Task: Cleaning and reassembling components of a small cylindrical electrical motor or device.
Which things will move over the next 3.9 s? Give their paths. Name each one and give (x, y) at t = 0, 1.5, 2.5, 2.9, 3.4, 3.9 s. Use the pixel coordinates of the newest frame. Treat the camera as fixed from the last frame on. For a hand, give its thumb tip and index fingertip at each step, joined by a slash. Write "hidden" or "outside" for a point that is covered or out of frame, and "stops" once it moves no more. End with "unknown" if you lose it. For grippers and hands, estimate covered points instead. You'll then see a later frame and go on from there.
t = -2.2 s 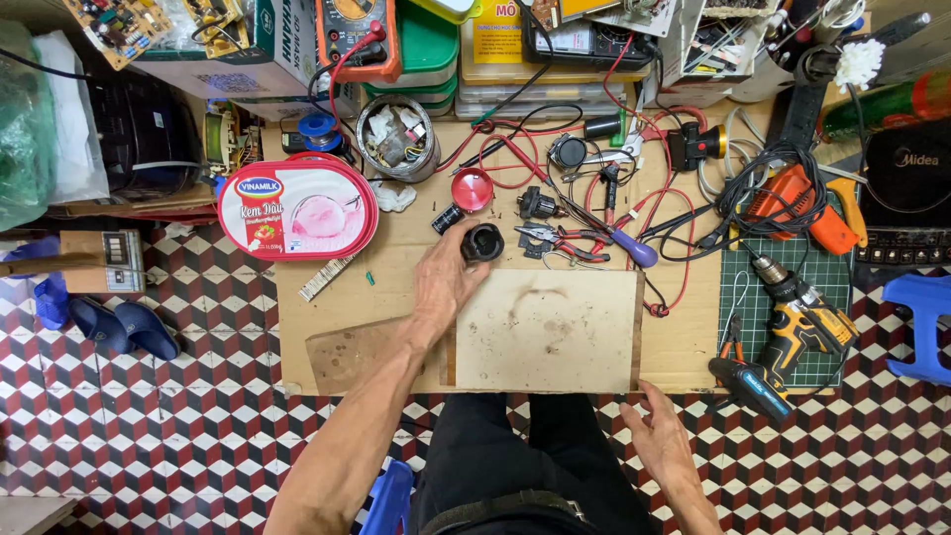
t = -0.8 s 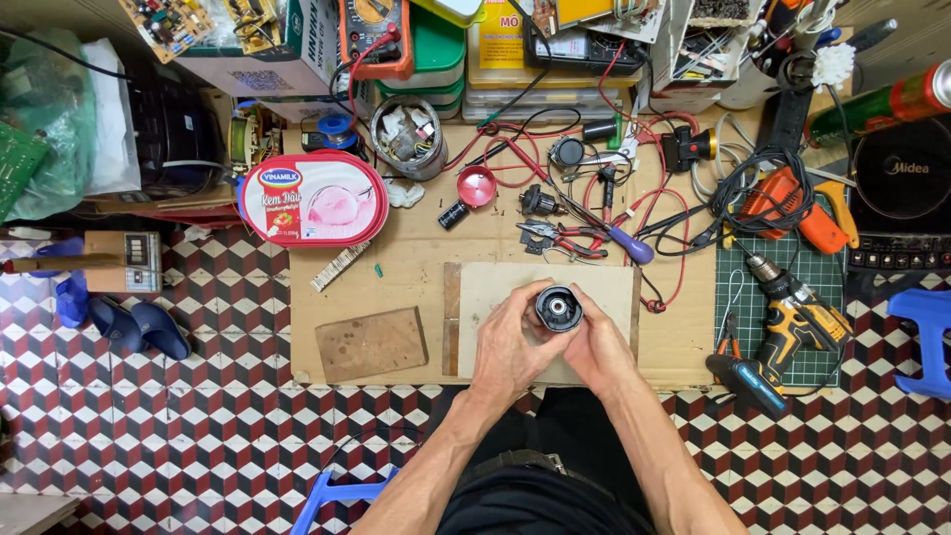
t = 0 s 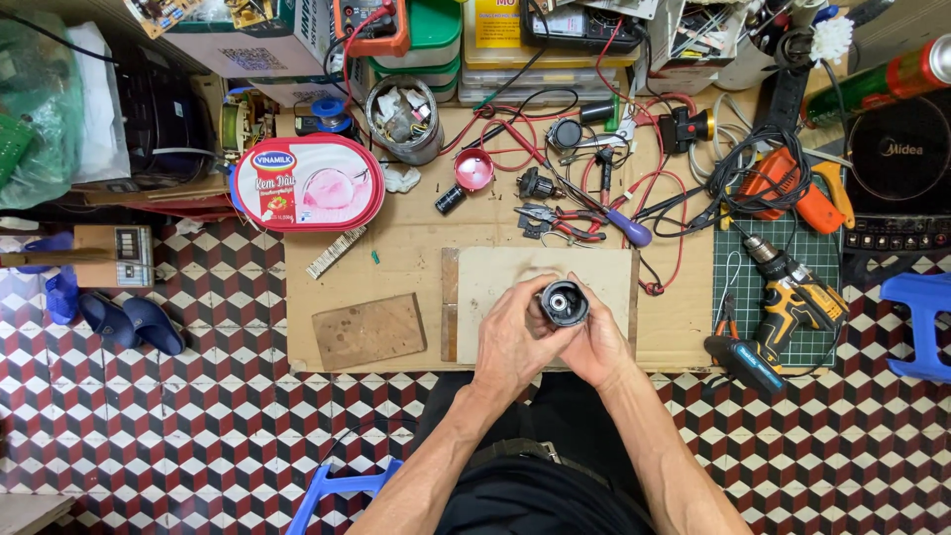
black cylindrical housing with wires: (563, 303) (499, 266) (519, 256) (521, 276) (532, 304) (589, 259)
left hand: (577, 325)/(548, 278) (523, 276)/(491, 247) (552, 264)/(519, 233) (559, 269)/(516, 255) (572, 291)/(526, 288) (635, 261)/(598, 247)
right hand: (578, 278)/(550, 290) (667, 338)/(644, 342) (724, 333)/(711, 336) (709, 243)/(695, 246) (652, 232)/(644, 265) (740, 261)/(717, 255)

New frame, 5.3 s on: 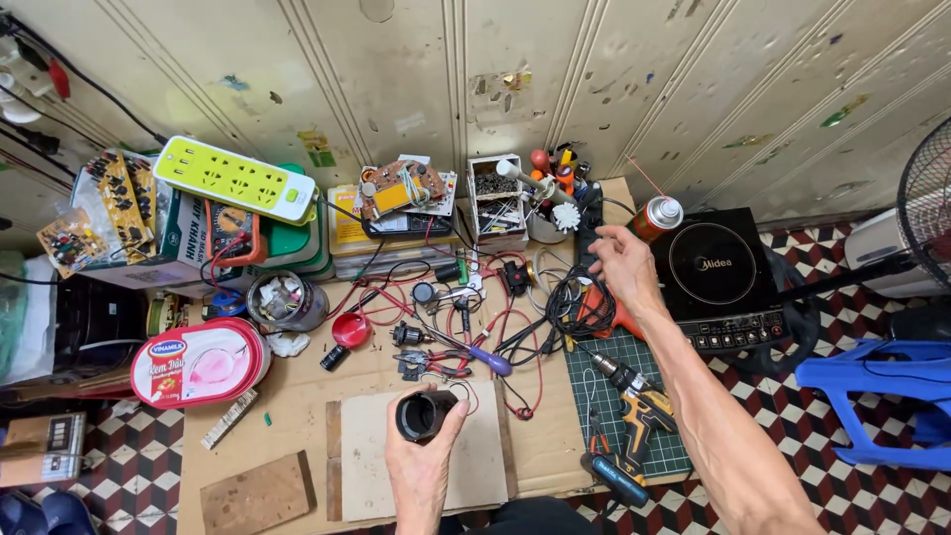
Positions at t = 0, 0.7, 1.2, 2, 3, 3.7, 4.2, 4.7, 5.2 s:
black cylindrical housing with wires: (425, 415) (423, 376) (418, 368) (433, 362) (443, 386) (440, 380) (443, 375) (445, 369) (451, 364)
long metal rod tool with white cap: (532, 181) (532, 181) (532, 181) (617, 131) (621, 102) (626, 110) (603, 126) (600, 138) (564, 127)
left hand: (462, 407)/(431, 392) (457, 374)/(431, 356) (451, 363)/(422, 347) (466, 361)/(439, 343) (476, 385)/(442, 368) (471, 377)/(440, 362) (475, 372)/(445, 357) (477, 368)/(448, 352) (484, 365)/(456, 344)
right hand: (602, 245)/(599, 231) (618, 156)/(617, 150) (572, 155)/(570, 148) (598, 130)/(603, 143) (595, 106)/(599, 122) (604, 118)/(610, 129) (584, 133)/(589, 138) (585, 147)/(594, 149) (555, 143)/(576, 158)

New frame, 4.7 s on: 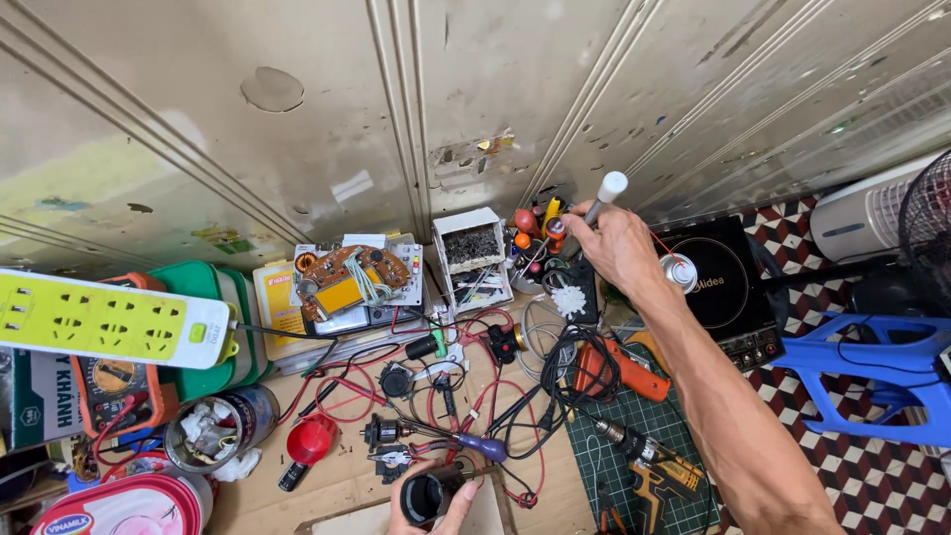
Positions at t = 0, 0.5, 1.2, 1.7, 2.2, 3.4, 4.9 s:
black cylindrical housing with wires: (431, 493) (439, 499) outside outside outside (484, 478) (477, 476)
long metal rod tool with white cap: (591, 215) (540, 192) (534, 229) stops
left hand: (469, 486)/(431, 466) (478, 494)/(440, 469) outside/(426, 531) outside outside/(414, 526) (525, 472)/(480, 446) (516, 464)/(472, 446)
right hand: (571, 220)/(580, 214) (530, 210)/(555, 219) (592, 436)/(596, 400) (539, 523)/(539, 495) (590, 506)/(589, 480) (557, 296)/(557, 268) (560, 201)/(556, 188)

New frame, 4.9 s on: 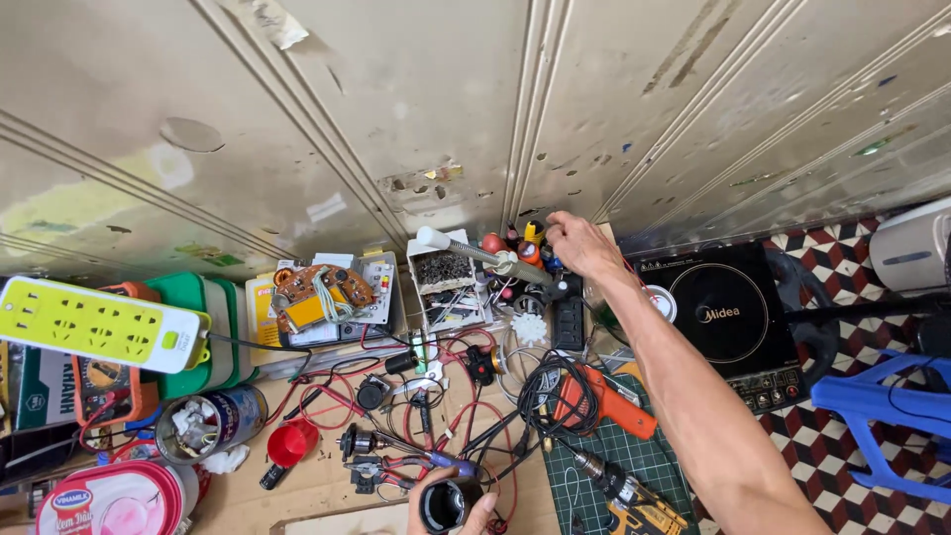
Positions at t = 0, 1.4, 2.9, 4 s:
black cylindrical housing with wires: (449, 504) outside outside outside
left hand: (489, 497)/(449, 473) outside outside outside
right hand: (553, 231)/(553, 217) outside outside outside

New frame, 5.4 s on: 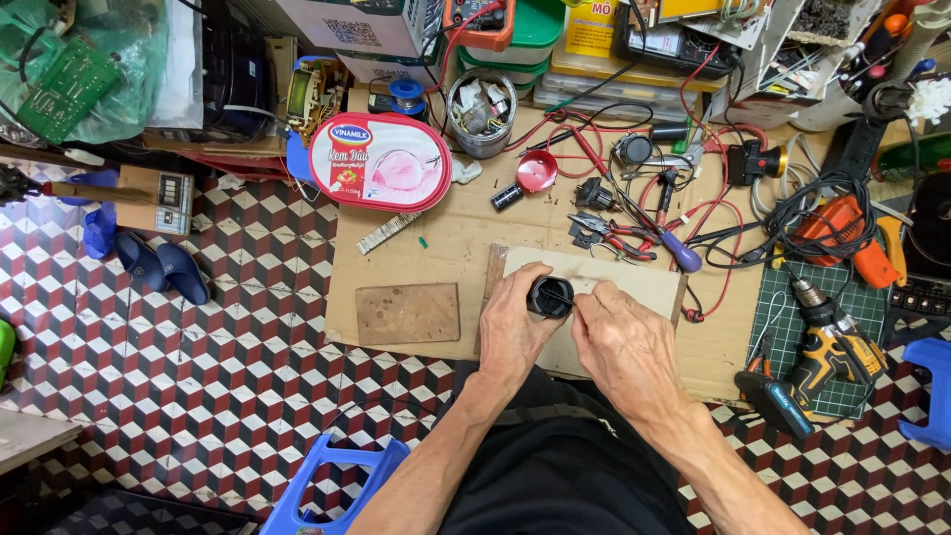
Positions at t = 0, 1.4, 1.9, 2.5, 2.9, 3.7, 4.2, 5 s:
black cylindrical housing with wires: (550, 297) (514, 292) (514, 294) (507, 295) (492, 296) (449, 244) (468, 212) (439, 213)
curved metal tweezers: (569, 302) (664, 305) (649, 309) (629, 307) (613, 292) (651, 306) (689, 356) (730, 409)
tiny metal part: hidden (611, 278) (593, 286) (578, 286) (573, 272) (562, 289) stops
left hand: (563, 311)/(544, 270) (538, 300)/(510, 263) (540, 301)/(506, 263) (537, 303)/(502, 264) (521, 301)/(486, 266) (448, 220)/(457, 235) (472, 191)/(471, 214) (560, 306)/(555, 287)
right hand: (578, 315)/(582, 308) (692, 324)/(688, 313) (674, 327)/(670, 317) (645, 319)/(639, 314) (624, 298)/(620, 297) (669, 331)/(660, 327) (708, 387)/(696, 384) (699, 436)/(695, 425)

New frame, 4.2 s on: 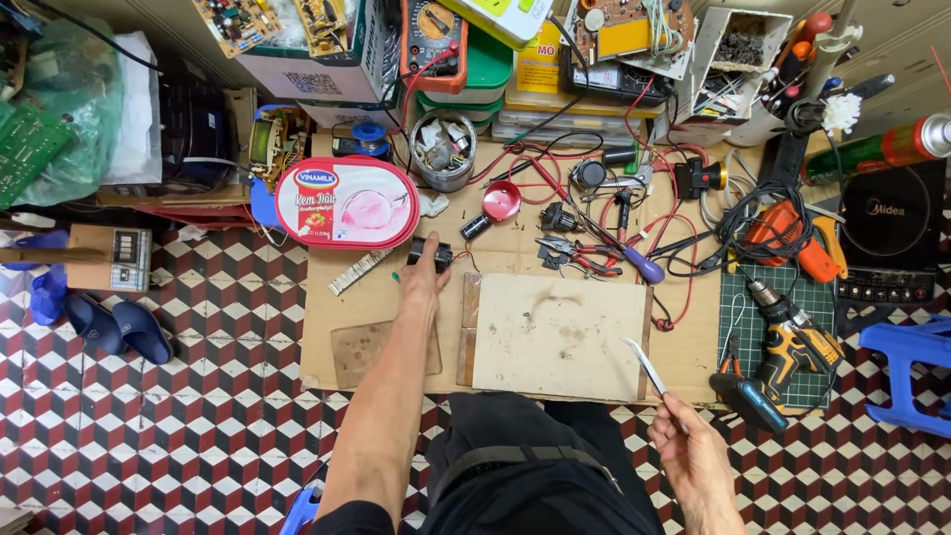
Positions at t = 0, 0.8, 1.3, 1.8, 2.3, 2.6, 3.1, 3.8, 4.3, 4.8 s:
black cylindrical housing with wires: (429, 254) (401, 258) (401, 258) (401, 258) (401, 258) (398, 248) (431, 263) (459, 271) (536, 306) (604, 444)
curved metal tweezers: (651, 372) (692, 418) (637, 327) (580, 311) stops
ribbed silver metal strip: (358, 270) (358, 270) (358, 270) (358, 270) (358, 270) (358, 270) (412, 284) (440, 287) (507, 316) (559, 458)
left hand: (432, 233)/(433, 255) (527, 336)/(521, 318) (531, 320)/(524, 317) (459, 326)/(458, 316) (349, 241)/(352, 231) (354, 199)/(340, 207) (351, 210)/(337, 219) (441, 289)/(434, 271) (507, 328)/(502, 297) (567, 480)/(549, 456)
right hand: (673, 399)/(662, 397) (668, 447)/(663, 437) (626, 364)/(619, 355) (589, 331)/(592, 343) (409, 265)/(421, 225) (381, 260)/(393, 218) (424, 280)/(441, 256) (441, 289)/(466, 254) (513, 316)/(511, 288) (606, 481)/(544, 403)

